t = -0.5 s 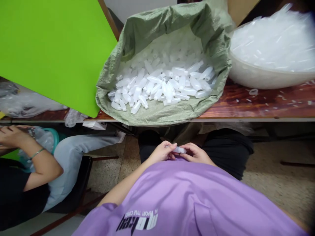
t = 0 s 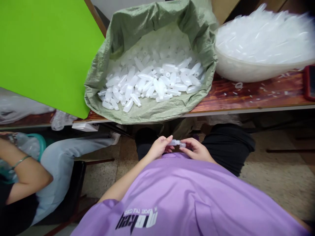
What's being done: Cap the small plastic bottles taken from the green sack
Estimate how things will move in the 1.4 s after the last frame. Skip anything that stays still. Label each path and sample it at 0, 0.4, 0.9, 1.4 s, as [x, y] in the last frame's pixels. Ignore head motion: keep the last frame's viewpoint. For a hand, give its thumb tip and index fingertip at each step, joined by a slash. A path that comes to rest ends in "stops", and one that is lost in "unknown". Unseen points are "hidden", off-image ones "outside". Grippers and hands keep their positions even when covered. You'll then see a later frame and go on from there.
small translucent plastic bottle: [173, 142] [168, 142] [166, 133] [166, 134]
small translucent plastic cap: [183, 145] [173, 141] [172, 132] [171, 133]
left hand: [172, 136]/[168, 142] [173, 134]/[169, 145] [166, 125]/[166, 136] [167, 125]/[166, 136]
right hand: [181, 148]/[181, 143] [181, 146]/[174, 144] [169, 134]/[170, 132] [171, 129]/[171, 132]

